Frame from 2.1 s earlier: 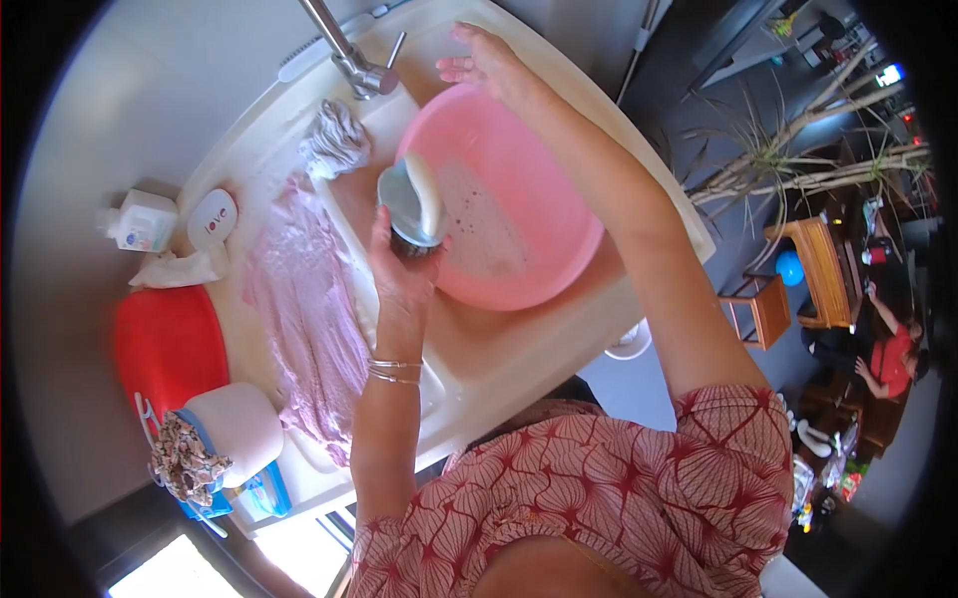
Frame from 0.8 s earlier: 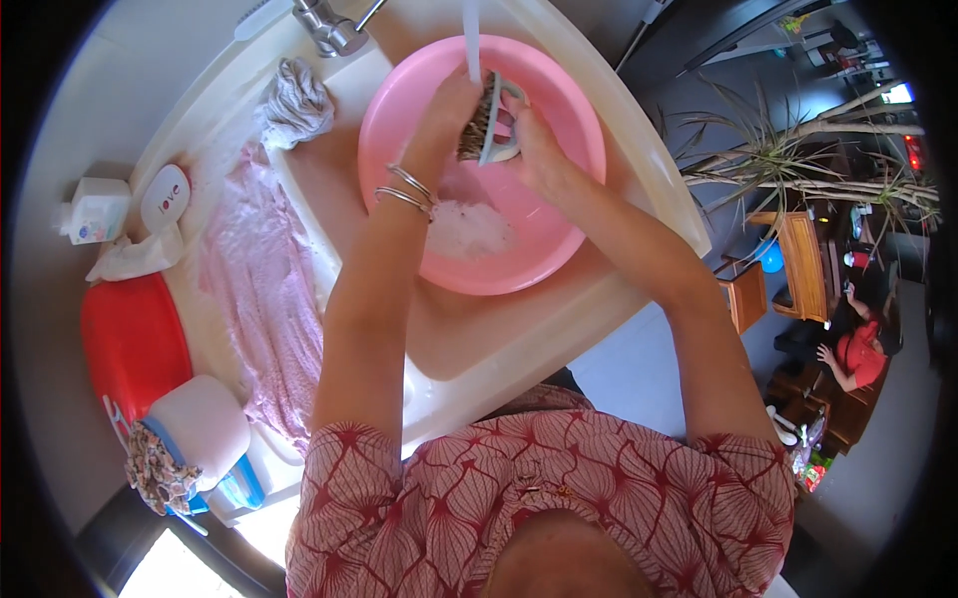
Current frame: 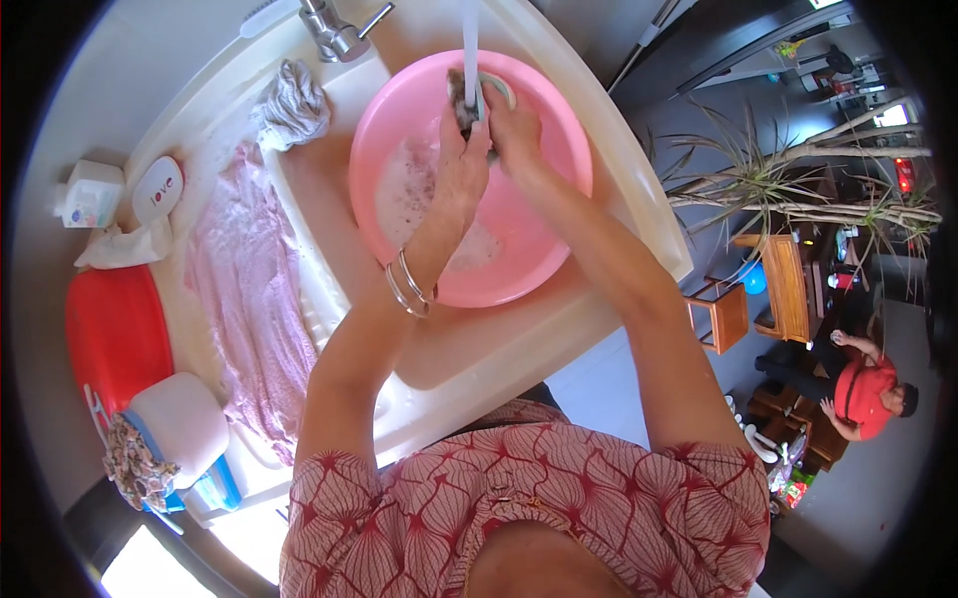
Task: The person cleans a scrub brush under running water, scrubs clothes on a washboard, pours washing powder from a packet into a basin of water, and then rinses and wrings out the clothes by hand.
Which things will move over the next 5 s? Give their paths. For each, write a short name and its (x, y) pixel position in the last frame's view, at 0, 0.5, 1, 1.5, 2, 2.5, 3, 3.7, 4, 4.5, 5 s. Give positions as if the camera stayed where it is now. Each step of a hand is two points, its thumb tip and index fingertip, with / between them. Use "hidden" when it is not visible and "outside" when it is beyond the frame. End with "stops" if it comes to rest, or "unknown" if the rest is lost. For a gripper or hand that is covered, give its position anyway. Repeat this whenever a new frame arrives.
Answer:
blue scrub brush with white handle: (476, 108) (502, 137) (471, 141) (481, 131) (407, 164) (383, 204) (368, 196) (420, 33) (428, 10) (464, 15) outside
metal faucet lever: (374, 22) (374, 22) (374, 22) (373, 44) (371, 64) (356, 38) stops
left hand: (474, 116)/(464, 103) (472, 115)/(483, 112) (414, 132)/(396, 111) (378, 21)/(384, 11) (343, 44)/(344, 10) (279, 276)/(277, 267) (293, 280)/(291, 263) (378, 50)/(403, 61) (369, 54)/(378, 50) (416, 57)/(399, 36) (373, 95)/(390, 99)
right hand: (482, 95)/(484, 107) (455, 83)/(459, 101) (439, 110)/(448, 119) (451, 108)/(450, 117) (438, 170)/(431, 143) (426, 173)/(417, 151) (429, 179)/(428, 150) (453, 105)/(428, 75) (435, 70)/(430, 22) (479, 60)/(477, 24) (489, 36)/(484, 57)

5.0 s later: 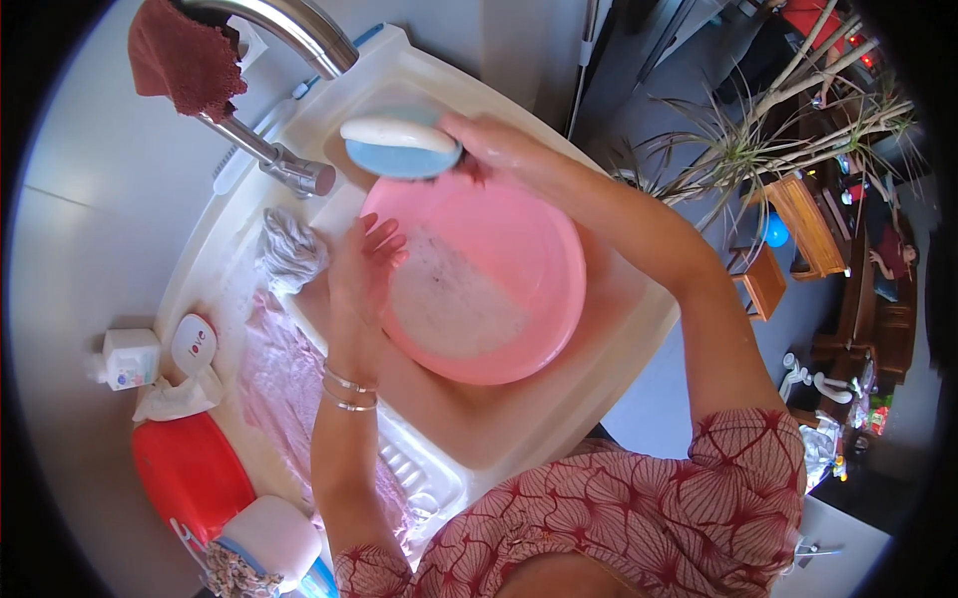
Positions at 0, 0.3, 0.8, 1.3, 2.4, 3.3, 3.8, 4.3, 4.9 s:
blue scrub brush with white handle: (400, 145) (418, 98) (431, 34) (424, 60) (390, 117) stops
pink cloth: (292, 404) (292, 404) (292, 404) (292, 404) (311, 484) (338, 539) (346, 550) (344, 545) (363, 539)
left hand: (355, 221)/(373, 216) (369, 256)/(376, 258) (400, 285)/(404, 282) (404, 299)/(409, 294) (298, 432)/(280, 422) (302, 420)/(288, 413) (347, 461)/(324, 444) (358, 467)/(340, 456) (346, 450)/(332, 437)
right hand: (433, 137)/(438, 156) (446, 109)/(454, 116) (458, 64)/(447, 50) (461, 84)/(447, 66) (280, 361)/(268, 350) (294, 418)/(284, 409) (334, 439)/(322, 424) (359, 449)/(351, 440) (335, 438)/(322, 425)

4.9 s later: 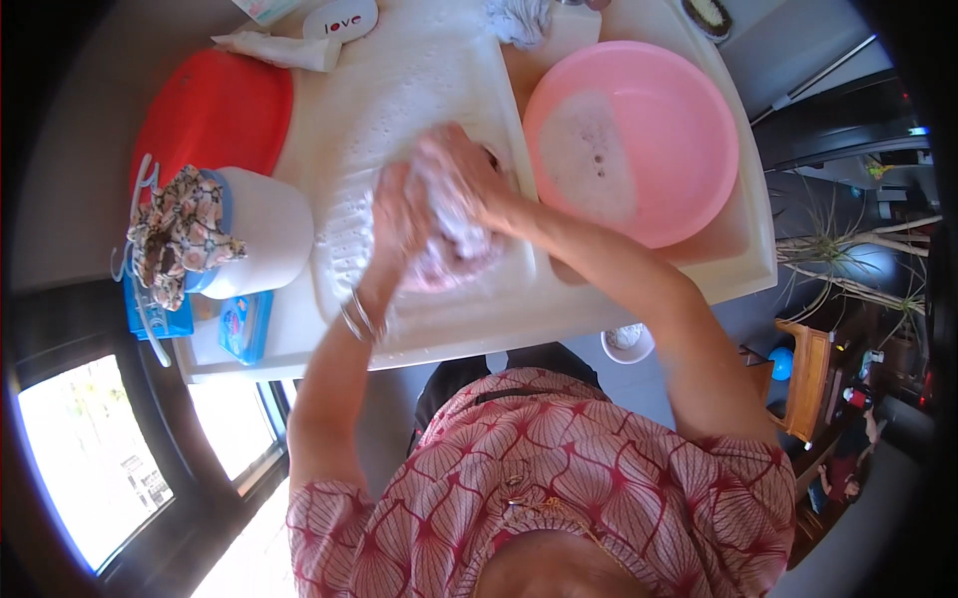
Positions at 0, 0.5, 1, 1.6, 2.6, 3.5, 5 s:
pink cloth: (445, 224) (437, 238) (435, 220) (538, 117) (568, 161) (431, 139) (443, 193)
left hand: (424, 182)/(420, 163) (447, 265)/(418, 240) (425, 223)/(410, 201) (526, 115)/(499, 103) (585, 179)/(584, 179) (397, 152)/(379, 137) (447, 165)/(439, 154)
right hand: (422, 166)/(418, 147) (444, 268)/(443, 242) (427, 232)/(426, 201) (536, 38)/(516, 53) (557, 133)/(548, 124) (438, 156)/(435, 125) (452, 161)/(446, 147)

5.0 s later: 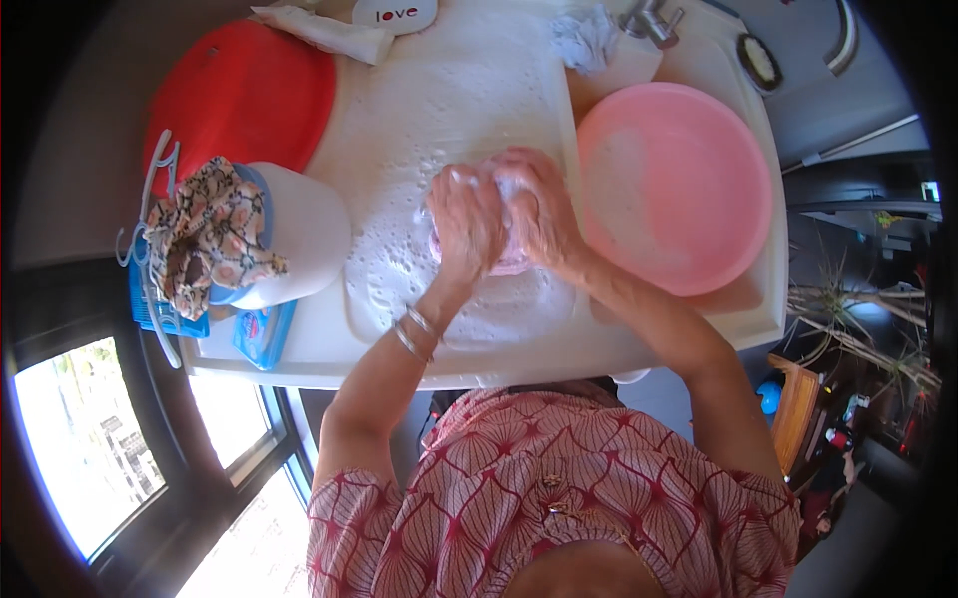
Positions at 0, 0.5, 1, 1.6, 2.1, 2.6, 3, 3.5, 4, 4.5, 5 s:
pink cloth: (497, 221) (509, 227) (475, 188) (490, 197) (522, 267) (493, 268) (502, 253) (498, 232) (635, 174) (604, 183) (624, 166)
left hand: (498, 188)/(491, 174) (509, 219)/(499, 195) (475, 141)/(473, 128) (485, 156)/(486, 147) (515, 287)/(499, 252) (502, 321)/(508, 288) (517, 269)/(510, 246) (469, 165)/(489, 186) (658, 211)/(654, 196) (610, 223)/(603, 210) (615, 191)/(611, 187)
right hand: (509, 187)/(503, 171) (515, 231)/(520, 216) (493, 152)/(487, 128) (500, 165)/(501, 136) (528, 294)/(527, 275) (513, 268)/(525, 271) (501, 261)/(517, 249) (498, 169)/(495, 182) (651, 155)/(637, 149) (592, 181)/(585, 155) (633, 131)/(626, 134)

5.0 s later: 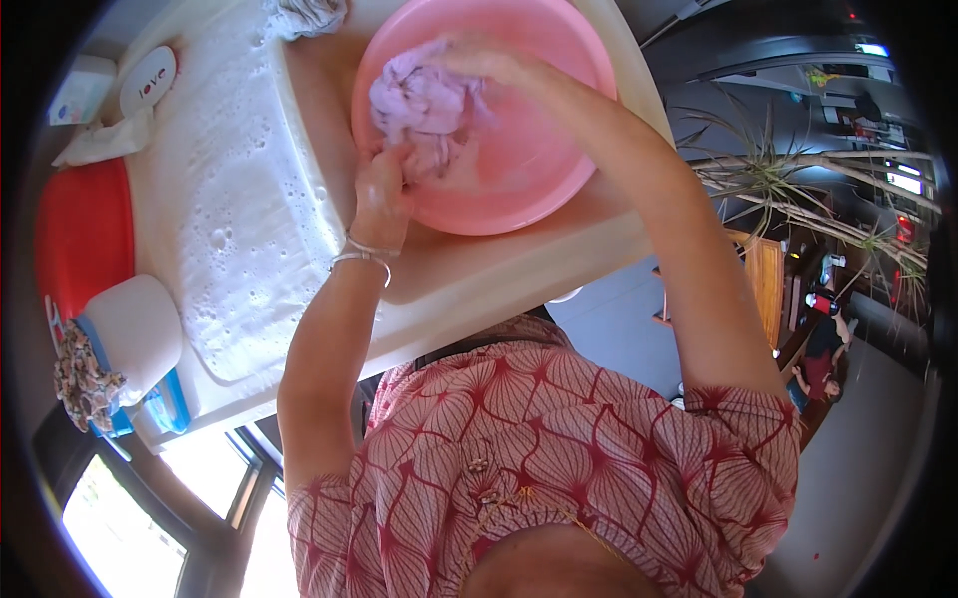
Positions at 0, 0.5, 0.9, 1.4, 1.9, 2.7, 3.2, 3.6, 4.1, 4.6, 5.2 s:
pink cloth: (422, 102) (409, 142) (414, 114) (326, 87) (269, 216) (285, 206) (271, 234) (272, 257) (270, 249) (235, 230) (247, 228)
left hand: (411, 137)/(408, 134) (422, 181)/(408, 163) (381, 146)/(429, 136) (310, 146)/(307, 102) (241, 253)/(226, 218) (253, 176)/(250, 181) (241, 219)/(247, 200) (246, 240)/(238, 226) (247, 235)/(237, 211) (207, 222)/(198, 206) (220, 205)/(211, 188)
right hand: (424, 58)/(426, 63) (415, 142)/(396, 125) (418, 101)/(400, 93) outside (264, 220)/(257, 199) (273, 174)/(268, 166) (280, 199)/(268, 186) (254, 254)/(251, 241) (262, 238)/(249, 226) (218, 195)/(206, 182) (220, 198)/(217, 188)

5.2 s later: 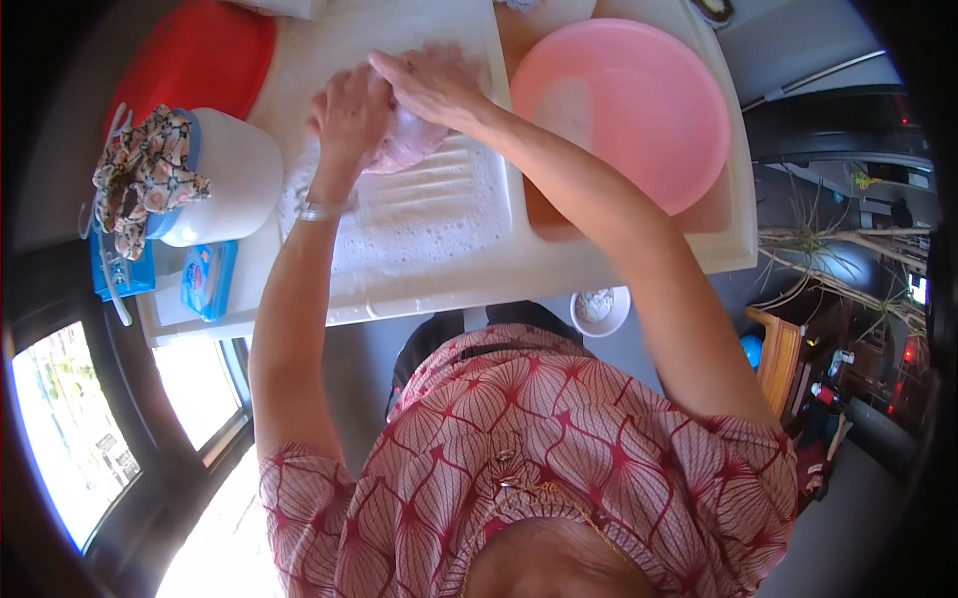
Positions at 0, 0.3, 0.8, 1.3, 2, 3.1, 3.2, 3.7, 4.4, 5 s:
pink cloth: (401, 132) (434, 179) (439, 188) (433, 172) (438, 153) (428, 143) (422, 146) (426, 142) (433, 170) (424, 150)
light grey cloth: outside outside outside outside outside (592, 114) (567, 131) (558, 33) (424, 68) (438, 82)
left hand: (384, 98)/(382, 80) (425, 184)/(416, 166) (453, 199)/(450, 180) (447, 180)/(440, 154) (432, 81)/(434, 77) (421, 109)/(384, 107) (402, 107)/(381, 110) (383, 128)/(370, 107) (433, 99)/(422, 72) (421, 48)/(426, 56)
right hand: (393, 90)/(389, 82) (443, 208)/(440, 170) (454, 203)/(450, 187) (440, 181)/(447, 174) (424, 116)/(431, 107) (588, 75)/(578, 68) (550, 152)/(551, 124) (562, 48)/(530, 14) (443, 106)/(443, 78) (449, 81)/(444, 72)

